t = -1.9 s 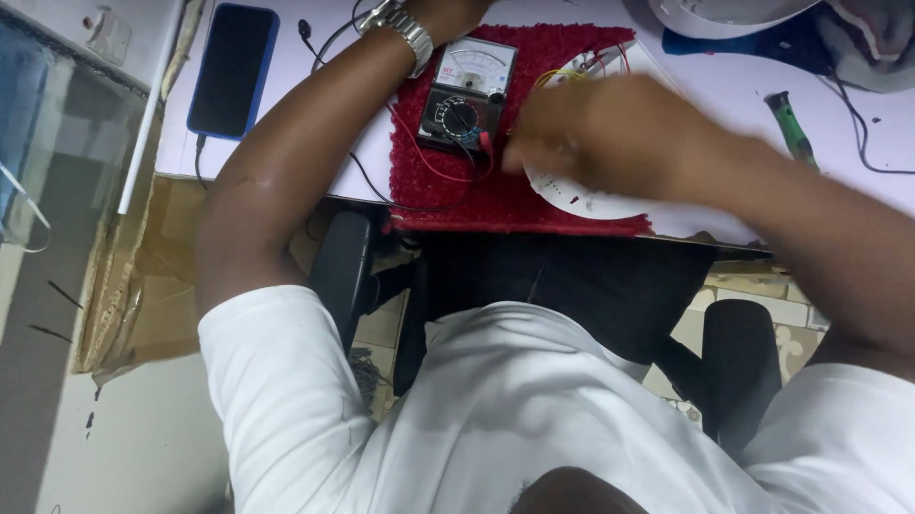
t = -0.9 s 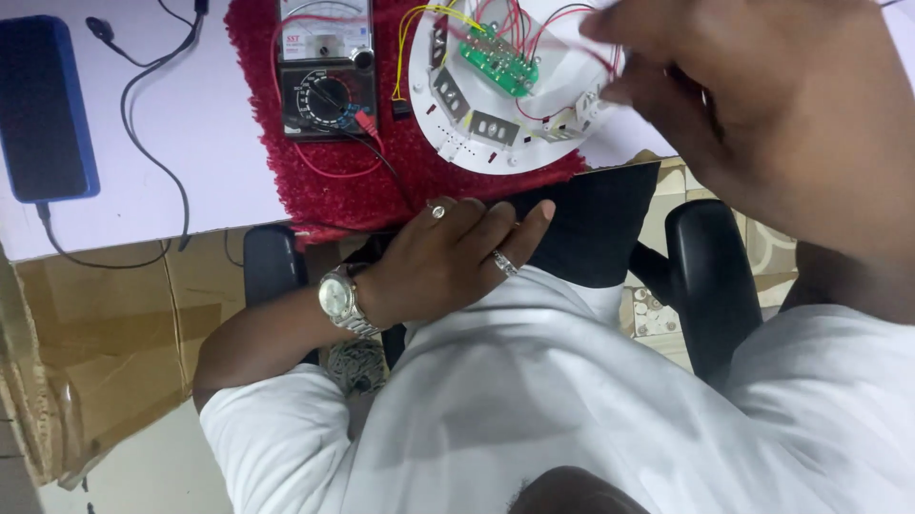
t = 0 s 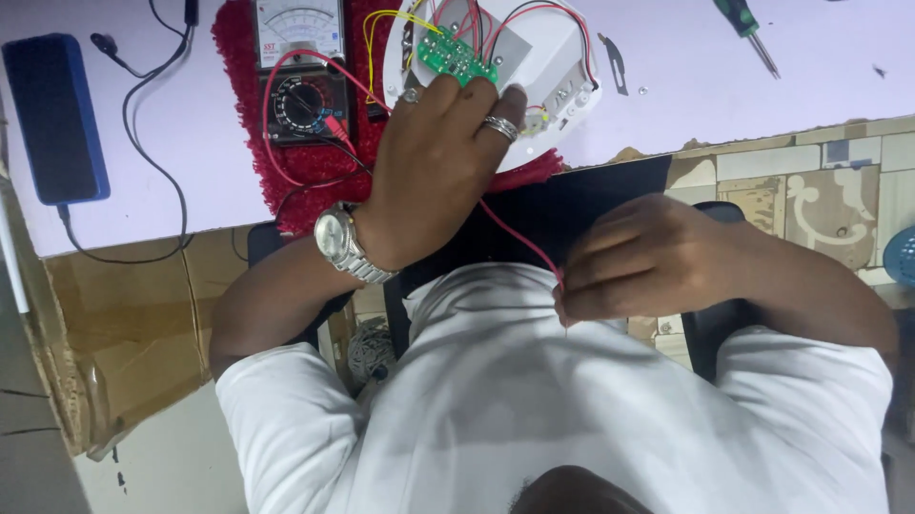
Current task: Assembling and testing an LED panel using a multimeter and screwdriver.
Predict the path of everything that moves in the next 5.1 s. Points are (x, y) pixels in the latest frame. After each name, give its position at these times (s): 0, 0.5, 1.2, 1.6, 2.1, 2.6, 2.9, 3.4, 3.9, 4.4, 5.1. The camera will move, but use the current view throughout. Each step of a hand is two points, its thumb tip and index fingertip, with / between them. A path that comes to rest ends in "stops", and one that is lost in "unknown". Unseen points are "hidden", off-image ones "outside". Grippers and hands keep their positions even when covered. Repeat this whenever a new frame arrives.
red multimeter test lead: (512, 231) (531, 176) (558, 153) (556, 147) (549, 141) (543, 141) (536, 143) (424, 127) (400, 113) (401, 111) (432, 128)
black multimeter test lead: (322, 183) (318, 186) (324, 186) (328, 185) (327, 184) (325, 184) (325, 185) (325, 211) (322, 211) (324, 206) (340, 207)
left hand: (507, 113)/(510, 96) (503, 119)/(494, 127) (495, 116)/(497, 142) (498, 111)/(502, 142) (497, 114)/(504, 138) (497, 115)/(501, 144) (502, 117)/(505, 138) (479, 175)/(494, 144) (482, 170)/(506, 132) (488, 159)/(493, 146) (498, 178)/(503, 154)
right hand: (573, 324)/(559, 310) (609, 133)/(630, 120) (592, 112)/(593, 115) (582, 111)/(585, 111) (565, 107)/(572, 109) (561, 106)/(566, 110) (556, 119)/(556, 119) (553, 114)/(558, 133) stops

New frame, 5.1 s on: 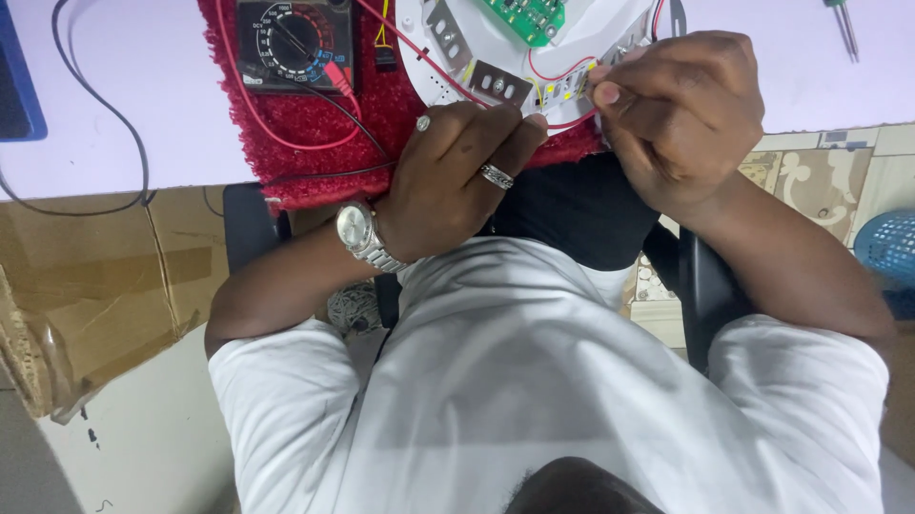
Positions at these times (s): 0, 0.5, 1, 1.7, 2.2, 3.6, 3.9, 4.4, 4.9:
red multimeter test lead: (457, 86) (454, 85) (458, 83) (458, 86) (460, 137) (441, 114) (413, 136) (395, 118) (398, 90)
black multimeter test lead: (336, 174) (341, 174) (345, 173) (346, 175) (352, 231) (342, 212) (513, 248) (573, 165) (566, 152)
left hand: (525, 152)/(536, 125) (520, 144)/(532, 114) (520, 148)/(540, 115) (521, 153)/(541, 118) (564, 309)/(567, 301) (537, 228)/(533, 190) (438, 241)/(441, 226) (492, 159)/(512, 137) (519, 124)/(530, 116)
right hand: (607, 83)/(608, 103) (608, 83)/(609, 104) (608, 83)/(607, 105) (608, 83)/(610, 107) (597, 213)/(596, 226) (585, 249)/(557, 239) (570, 260)/(571, 263) (649, 163)/(670, 163) (613, 139)/(620, 148)

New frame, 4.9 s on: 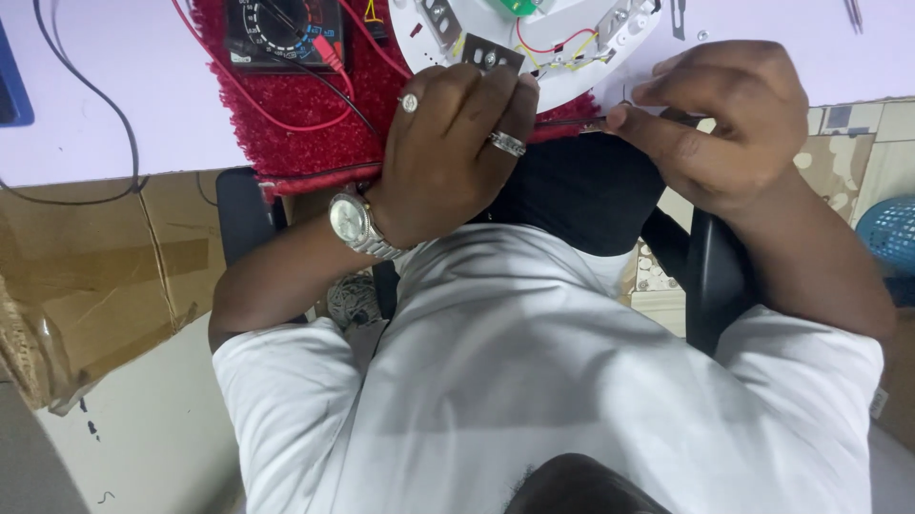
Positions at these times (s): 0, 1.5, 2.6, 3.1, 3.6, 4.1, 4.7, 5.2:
black multimeter test lead: (565, 124) (568, 104) (568, 79) (569, 74) (566, 72) stops
left hand: (515, 95)/(526, 86) (543, 91)/(548, 41) (550, 89)/(549, 34) (554, 90)/(548, 31) (555, 89)/(547, 27) (536, 77)/(532, 68) (531, 62)/(528, 57) (532, 62)/(526, 58)
right hand: (613, 109)/(621, 119) (598, 93)/(621, 109) (609, 60)/(618, 78) (603, 57)/(612, 69) (598, 59)/(604, 63) (598, 57)/(600, 59) (591, 60)/(593, 56) (589, 66)/(594, 57)

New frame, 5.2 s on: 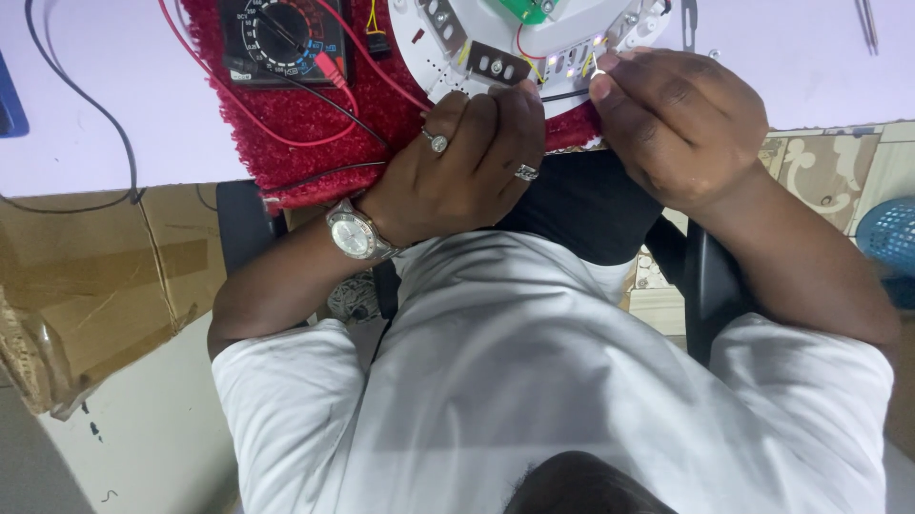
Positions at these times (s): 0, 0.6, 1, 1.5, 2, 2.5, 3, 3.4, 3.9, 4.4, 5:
red multimeter test lead: (400, 90) (402, 92) (397, 93) (400, 91) (390, 82) (394, 83) (393, 86) (392, 83) (390, 83) (357, 62) (350, 54)
black multimeter test lead: (566, 96) (567, 96) (565, 96) (565, 95) (562, 83) (564, 82) (563, 85) (563, 83) (565, 90) (307, 93) (321, 106)
left hand: (534, 90)/(528, 89) (537, 87)/(530, 94) (537, 87)/(524, 98) (536, 88)/(527, 94) (523, 79)/(524, 95) (530, 87)/(522, 98) (526, 75)/(525, 91) (525, 75)/(522, 94) (534, 91)/(528, 102) (484, 207)/(468, 165) (537, 78)/(490, 93)
right hand: (593, 94)/(598, 86) (597, 95)/(598, 84) (594, 90)/(595, 84) (596, 90)/(597, 85) (586, 73)/(597, 91) (589, 72)/(595, 87) (589, 77)/(594, 86) (591, 77)/(595, 83) (592, 86)/(593, 92) (509, 251)/(497, 224) (591, 62)/(597, 66)

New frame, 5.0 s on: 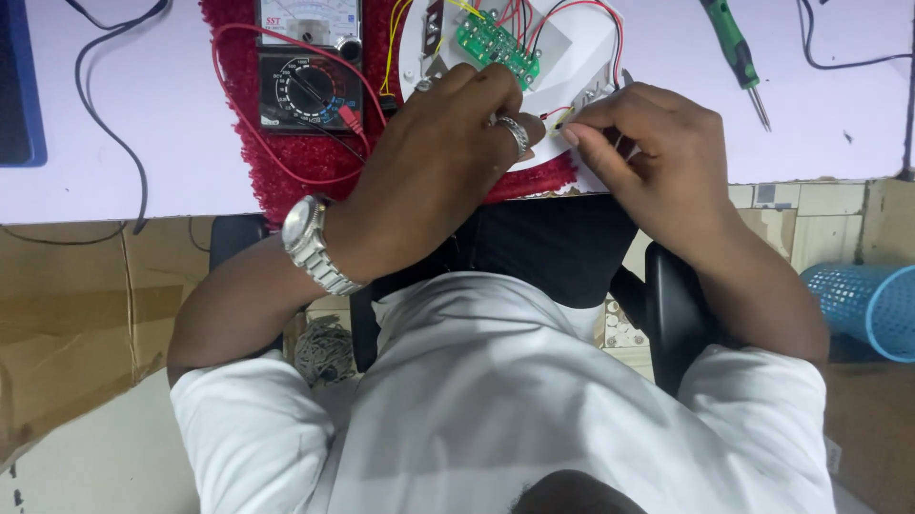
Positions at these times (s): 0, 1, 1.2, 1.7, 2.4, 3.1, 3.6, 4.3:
green and black screwdriver: (733, 46) (733, 46) (733, 46) (733, 46) (733, 46) (733, 46) (747, 61) (719, 69)
left hand: (533, 134)/(495, 144) (529, 120)/(515, 106) (524, 118)/(505, 124) (525, 125)/(502, 135) (519, 126)/(508, 137) (553, 120)/(535, 122) (529, 113)/(548, 86) (542, 120)/(515, 149)
right hand: (571, 126)/(576, 130) (585, 126)/(581, 121) (588, 122)/(580, 118) (578, 119)/(578, 123) (588, 116)/(568, 113) (584, 117)/(575, 110) (709, 46)/(759, 20) (727, 49)/(802, 23)

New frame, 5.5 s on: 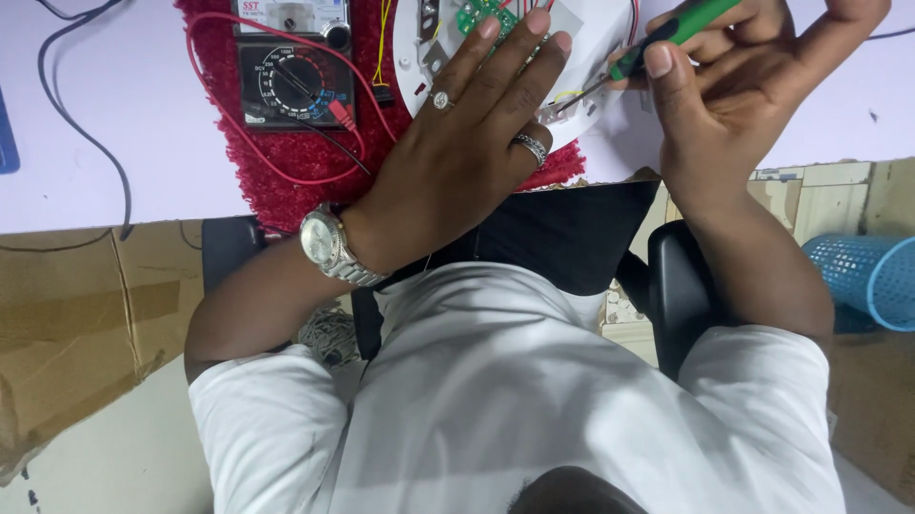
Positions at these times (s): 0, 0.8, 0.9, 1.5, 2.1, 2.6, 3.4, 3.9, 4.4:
green and black screwdriver: (672, 33) (692, 45) (690, 49) (700, 67) (712, 98) (700, 89) (674, 87) (644, 91) (671, 42)
left hand: (545, 112)/(562, 59) (544, 96)/(551, 82) (549, 102)/(567, 76) (536, 102)/(573, 67) (564, 131)/(571, 100) (559, 111)/(549, 99) (540, 96)/(538, 104) (542, 96)/(553, 58) (538, 94)/(551, 64)
right hand: (656, 42)/outside (658, 64)/(829, 4) (658, 69)/(833, 10) (653, 83)/(848, 16) (658, 108)/(865, 68) (656, 89)/(840, 65) (628, 95)/(790, 71) (647, 100)/(741, 54) (677, 46)/outside

